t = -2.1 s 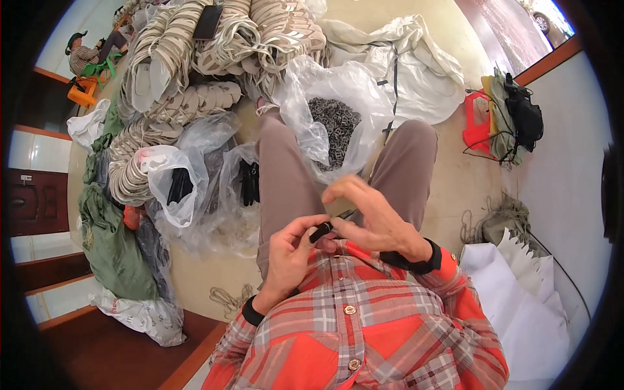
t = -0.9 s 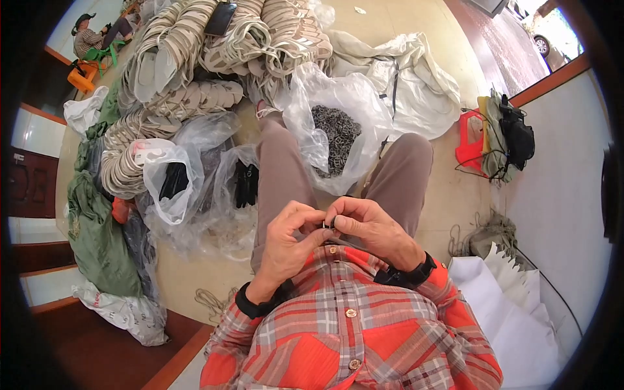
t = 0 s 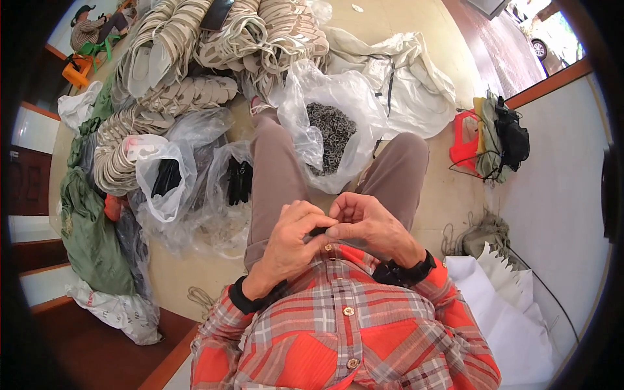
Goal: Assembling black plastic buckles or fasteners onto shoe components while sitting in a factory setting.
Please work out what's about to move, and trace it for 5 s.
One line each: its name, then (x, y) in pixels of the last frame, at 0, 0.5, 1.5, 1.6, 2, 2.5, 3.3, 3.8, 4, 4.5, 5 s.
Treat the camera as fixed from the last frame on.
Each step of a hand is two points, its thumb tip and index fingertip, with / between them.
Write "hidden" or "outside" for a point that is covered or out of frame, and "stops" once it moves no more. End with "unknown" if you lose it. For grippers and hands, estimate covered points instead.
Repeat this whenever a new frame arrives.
black strap: hidden hidden hidden hidden hidden hidden hidden (167, 186) (205, 198) (339, 221) (344, 207)
left hand: (328, 236)/(329, 221) (330, 244)/(324, 225) (252, 188)/(252, 189) (267, 185)/(265, 185) (271, 178)/(269, 176) (289, 161)/(281, 151) (186, 168)/(184, 168) (158, 179)/(163, 181) (200, 190)/(207, 190) (325, 165)/(327, 162) (335, 152)/(338, 145)
right hand: (332, 229)/(334, 217) (326, 229)/(326, 222) (316, 214)/(316, 216) (318, 212)/(319, 216) (318, 204)/(318, 208) (321, 211)/(319, 214) (317, 204)/(318, 208) (313, 205)/(315, 208) (294, 201)/(291, 196) (356, 239)/(350, 220) (362, 227)/(349, 202)

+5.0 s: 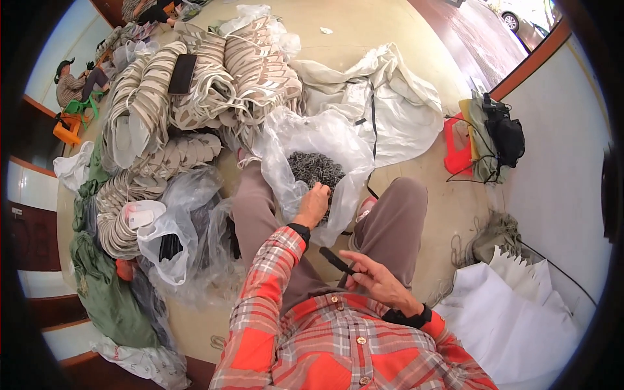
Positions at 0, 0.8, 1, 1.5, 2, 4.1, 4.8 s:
black strap: (338, 262) (327, 256) (327, 259) (319, 272) (315, 277) hidden hidden
small metal buckle: hidden (303, 251) (305, 253) (308, 266) (320, 280) hidden hidden
left hand: (327, 197)/(328, 189) (302, 259)/(307, 243) (301, 258)/(306, 247) (304, 272)/(307, 255) (313, 283)/(319, 268) (321, 277)/(326, 267) (313, 283)/(327, 268)
right hand: (359, 278)/(343, 257) (343, 269)/(332, 251) (343, 270)/(335, 258) (333, 281)/(326, 272) (331, 282)/(326, 276) (328, 276)/(326, 270) (328, 283)/(322, 281)

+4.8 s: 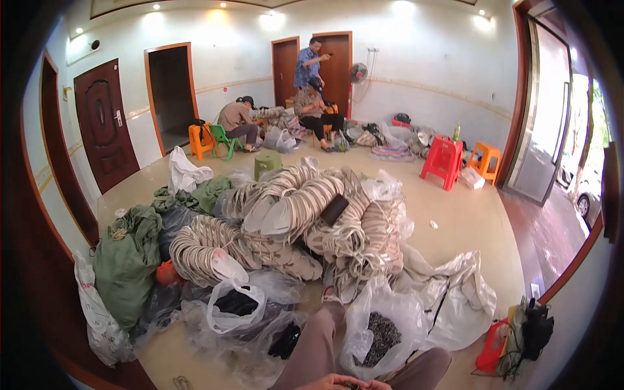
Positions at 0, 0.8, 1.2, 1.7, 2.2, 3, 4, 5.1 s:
right hand: outside outside (360, 387)/(363, 379) outside/(358, 384) (356, 386)/(355, 382) (360, 383)/(361, 380) (361, 383)/(364, 382) (364, 383)/(370, 380)

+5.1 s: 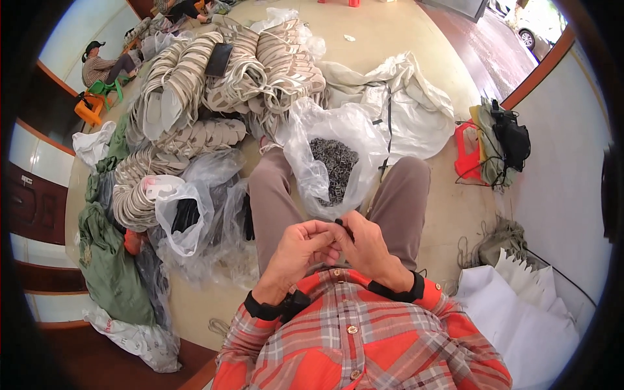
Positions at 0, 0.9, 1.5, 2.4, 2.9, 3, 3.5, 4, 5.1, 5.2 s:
black strap: (343, 227) (345, 226) (347, 219) (335, 229) (330, 233) (329, 234) hidden hidden (294, 245) (296, 251)
left hand: (330, 232)/(335, 235) (334, 229)/(338, 227) (335, 226)/(342, 224) (331, 234)/(334, 232) (324, 238)/(325, 236) (324, 238)/(325, 237) (322, 239)/(322, 240) (323, 247)/(323, 247) (310, 263)/(307, 253) (314, 264)/(309, 256)
right hand: (333, 232)/(339, 225) (332, 227)/(335, 223) (337, 216)/(338, 215) (342, 210)/(337, 222) (333, 214)/(332, 227) (333, 215)/(331, 227) (325, 230)/(325, 235) (325, 240)/(324, 244) (335, 272)/(336, 264) (336, 278)/(339, 270)

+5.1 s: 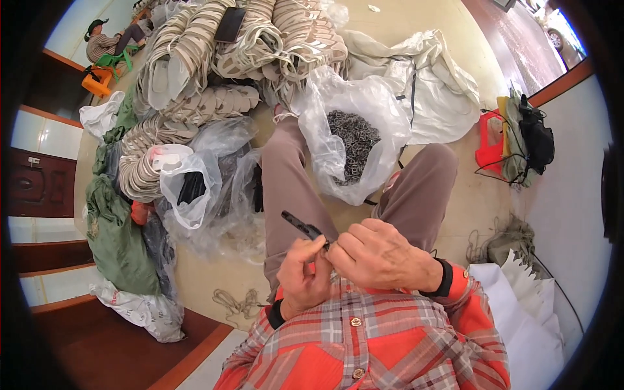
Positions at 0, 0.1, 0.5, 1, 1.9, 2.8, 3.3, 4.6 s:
black strap: (306, 229) (307, 235) (320, 231) (326, 231) (340, 239) (341, 236) (342, 242) (350, 237)
small metal buckle: (327, 246) (331, 251) (335, 246) (341, 239) (328, 243) (336, 237) (338, 238) hidden
left hand: (322, 249)/(319, 239) (325, 251)/(322, 244) (330, 251)/(330, 238) (333, 246)/(335, 233) (323, 243)/(330, 233) (329, 238)/(339, 224) (335, 242)/(339, 228) (345, 239)/(346, 236)
right hand: (347, 262)/(350, 254) (348, 269)/(353, 262) (351, 263)/(354, 259) (352, 260)/(356, 255) (338, 250)/(339, 229) (349, 240)/(351, 219) (346, 248)/(352, 241) (355, 223)/(356, 238)

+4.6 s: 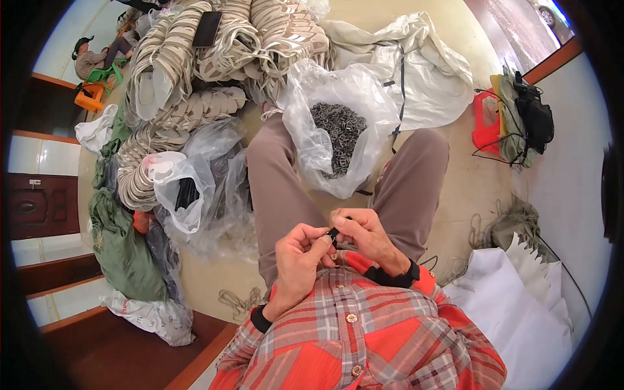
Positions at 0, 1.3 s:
black strap: (332, 234) (317, 245)
left hand: (327, 236)/(328, 234) (309, 247)/(313, 231)
right hand: (336, 219)/(338, 235) (322, 245)/(328, 225)

